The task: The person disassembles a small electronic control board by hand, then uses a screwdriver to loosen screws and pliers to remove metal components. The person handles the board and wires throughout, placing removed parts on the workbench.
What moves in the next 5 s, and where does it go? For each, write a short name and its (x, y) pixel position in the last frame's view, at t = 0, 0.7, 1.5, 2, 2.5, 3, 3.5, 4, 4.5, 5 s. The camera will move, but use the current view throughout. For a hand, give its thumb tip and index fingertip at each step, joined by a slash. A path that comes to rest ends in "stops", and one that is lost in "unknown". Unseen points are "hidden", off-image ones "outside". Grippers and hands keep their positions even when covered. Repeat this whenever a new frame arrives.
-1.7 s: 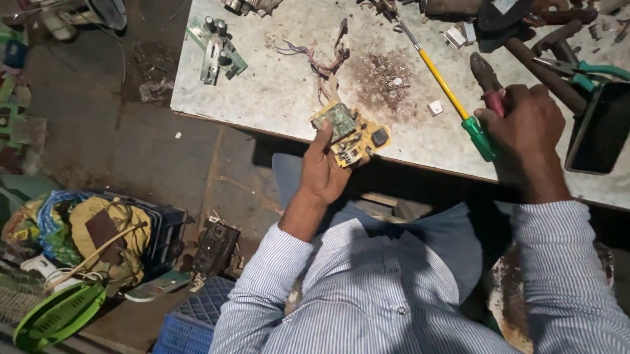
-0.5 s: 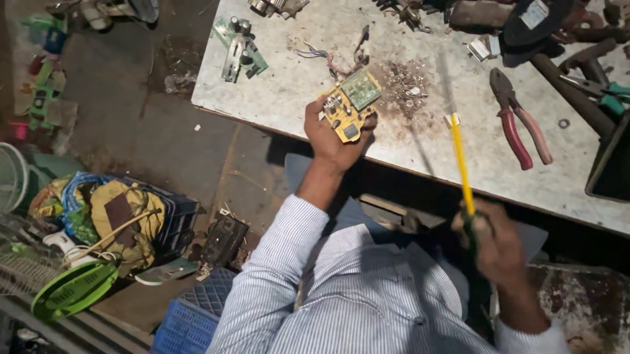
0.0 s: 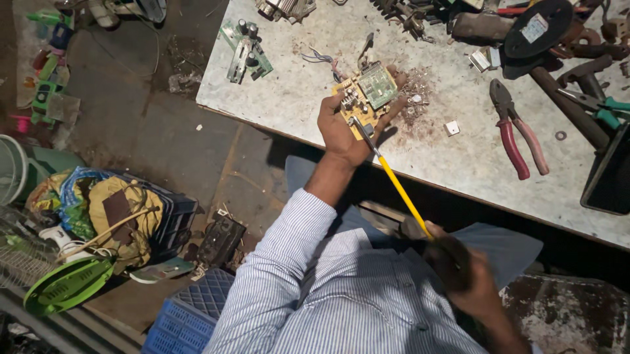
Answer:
yellow and green circuit board: (365, 99) (367, 102) (365, 93) (368, 92) (364, 93) (356, 99) (357, 105) (356, 109) (356, 112) (355, 115)
yellow screwdriver with green handle: (404, 195) (404, 194) (401, 191) (397, 202) (393, 203) (398, 191) (409, 196) stops
left hand: (341, 94)/(380, 68) (345, 97)/(370, 55) (342, 85)/(367, 54) (349, 92)/(372, 53) (344, 98)/(365, 60) (332, 89)/(356, 62) (321, 85)/(359, 66) (327, 95)/(355, 74) (328, 89)/(359, 78) (330, 96)/(365, 75)
right hand: (437, 256)/(433, 225) (434, 253)/(431, 221) (457, 257)/(432, 239) (439, 259)/(415, 238) (427, 259)/(414, 240) (433, 252)/(435, 234) (440, 250)/(440, 236) (444, 245)/(438, 240) (437, 236)/(427, 233) (443, 232)/(431, 230)

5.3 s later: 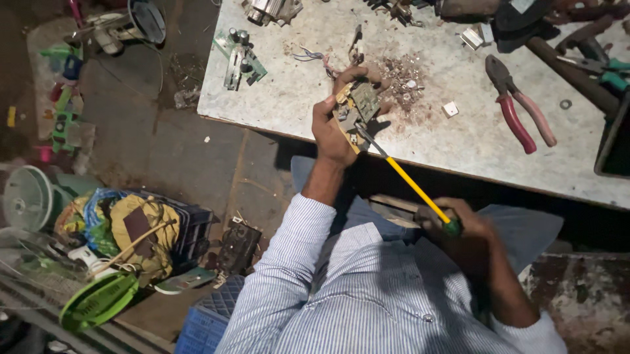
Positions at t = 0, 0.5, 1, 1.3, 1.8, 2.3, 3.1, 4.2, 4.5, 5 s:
yellow and green circuit board: (355, 113) (373, 116) (387, 114) (389, 116) (384, 123) (381, 123) (349, 114) stops
yellow screwdriver with green handle: (415, 188) (432, 189) (439, 185) (440, 191) (434, 196) (437, 192) (405, 170) (415, 152) (425, 153) (490, 114)
left hand: (330, 98)/(360, 72) (346, 93)/(384, 78) (364, 97)/(397, 78) (367, 99)/(399, 81) (364, 105)/(396, 88) (360, 105)/(390, 89) (326, 104)/(353, 80) (327, 102)/(349, 80) (325, 103)/(345, 82) (320, 101)/(339, 81)
right hand: (432, 220)/(439, 209) (439, 206)/(439, 203) (438, 199)/(440, 202) (433, 200)/(438, 200) (426, 202)/(433, 200) (430, 198)/(433, 201) (411, 178)/(410, 178) (413, 157)/(415, 152) (413, 156)/(421, 147) (464, 111)/(469, 104)

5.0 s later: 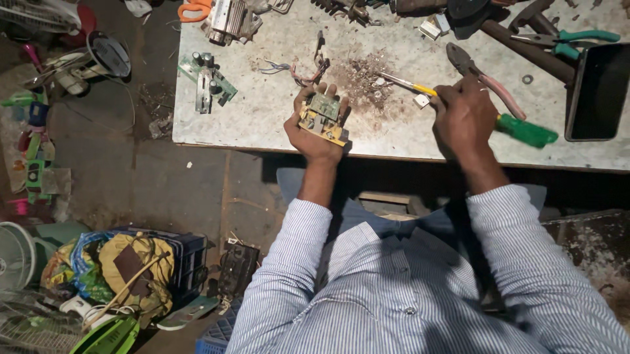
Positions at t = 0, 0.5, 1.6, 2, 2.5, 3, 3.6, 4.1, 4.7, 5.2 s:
yellow and green circuit board: (323, 117) (326, 119) (328, 125) (315, 124) (315, 124) (321, 128) (337, 127) (356, 136) (367, 137) (371, 137)
red-handled pliers: (476, 77) (476, 77) (482, 77) (474, 67) (488, 54) (493, 54) (428, 153) (382, 188) (387, 191) (388, 191)
left hand: (293, 110)/(309, 88) (296, 111)/(316, 85) (299, 123)/(319, 84) (295, 127)/(303, 89) (289, 127)/(302, 90) (298, 129)/(309, 93) (307, 122)/(343, 90) (344, 129)/(367, 108) (356, 139)/(379, 119) (360, 147)/(383, 119)
right hand: (434, 101)/(438, 94) (409, 105)/(409, 96) (497, 92)/(506, 82) (489, 74)/(507, 74) (492, 79)/(506, 72) (492, 77)/(504, 81) (431, 197)/(426, 159) (412, 230)/(399, 210) (416, 228)/(403, 209) (412, 233)/(395, 208)

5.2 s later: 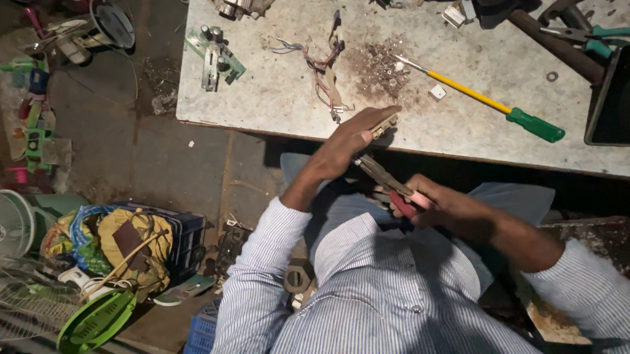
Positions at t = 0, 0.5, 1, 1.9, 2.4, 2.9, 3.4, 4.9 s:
yellow and green circuit board: (382, 127) (380, 127) (373, 126) (356, 100) (314, 92) (337, 89) (338, 92) (325, 126)
red-handled pliers: (393, 184) (401, 187) (406, 181) (407, 160) (428, 100) (440, 124) (427, 132) (478, 139)
small metal heat sink: hidden hidden hidden hidden (368, 87) (407, 90) (408, 92) (425, 96)
left hand: (371, 136)/(395, 110) (379, 143)/(390, 108) (377, 143)/(384, 101) (358, 115)/(355, 69) (300, 74)/(323, 49) (303, 72)/(348, 48) (291, 80)/(340, 53) (288, 119)/(331, 98)
right hand: (415, 227)/(400, 202) (413, 220)/(405, 208) (431, 207)/(407, 188) (435, 189)/(414, 160) (453, 123)/(464, 90) (443, 161)/(440, 128) (426, 173)/(421, 150) (473, 161)/(473, 147)

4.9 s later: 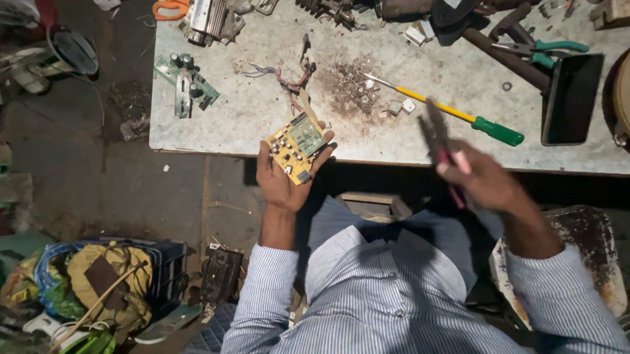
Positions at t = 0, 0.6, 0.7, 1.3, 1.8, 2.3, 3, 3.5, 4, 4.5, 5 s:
yellow and green circuit board: (297, 147) (304, 154) (303, 155) (332, 169) (352, 166) (323, 160) (330, 179) (335, 181) (188, 133) (163, 94) (173, 97)
red-handled pliers: (443, 150) (438, 98) stops
left hand: (260, 142)/(301, 119) (268, 144)/(317, 120) (281, 153)/(319, 122) (337, 183)/(336, 142) (348, 181)/(324, 145) (321, 172)/(338, 161) (309, 166)/(341, 162) (315, 170)/(341, 164) (212, 133)/(179, 115) (149, 94)/(149, 82) (155, 96)/(143, 92)
right hand: (440, 170)/(439, 157) (427, 122)/(452, 88) (427, 121)/(452, 88) (360, 178)/(365, 139) (375, 155)/(362, 143) (368, 168)/(362, 145) (361, 169)/(359, 156) (366, 169)/(363, 158) (376, 145)/(376, 127) stops

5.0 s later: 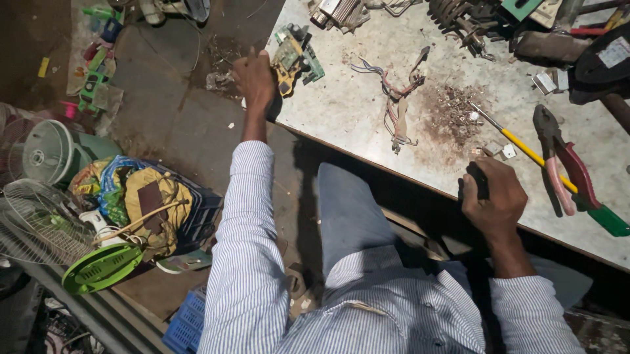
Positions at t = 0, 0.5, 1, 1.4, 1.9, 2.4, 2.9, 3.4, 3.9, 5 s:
red-handled pliers: (558, 153) (558, 153) (558, 153) (558, 153) (558, 153) (558, 153) (572, 149) (457, 218) (453, 217) (534, 255)
bundle of wires: (397, 94) (397, 94) (413, 83) (400, 103) (414, 186) (402, 176) (420, 170) (419, 173) (433, 178) (392, 171)
left hand: (264, 58)/(253, 51) (331, 88)/(323, 63) (410, 95)/(403, 89) (402, 108)/(407, 106) (419, 179)/(432, 181) (413, 171)/(418, 172) (418, 170)/(421, 167) (423, 176)/(421, 169) (428, 189)/(431, 177) (396, 166)/(392, 182)
right hand: (466, 175)/(480, 162) (470, 176)/(484, 163) (470, 176)/(485, 164) (470, 178)/(485, 166) (465, 164)/(472, 149) (521, 162)/(578, 129) (556, 170)/(579, 149) (453, 237)/(444, 223) (454, 241)/(444, 227) (476, 263)/(474, 262)

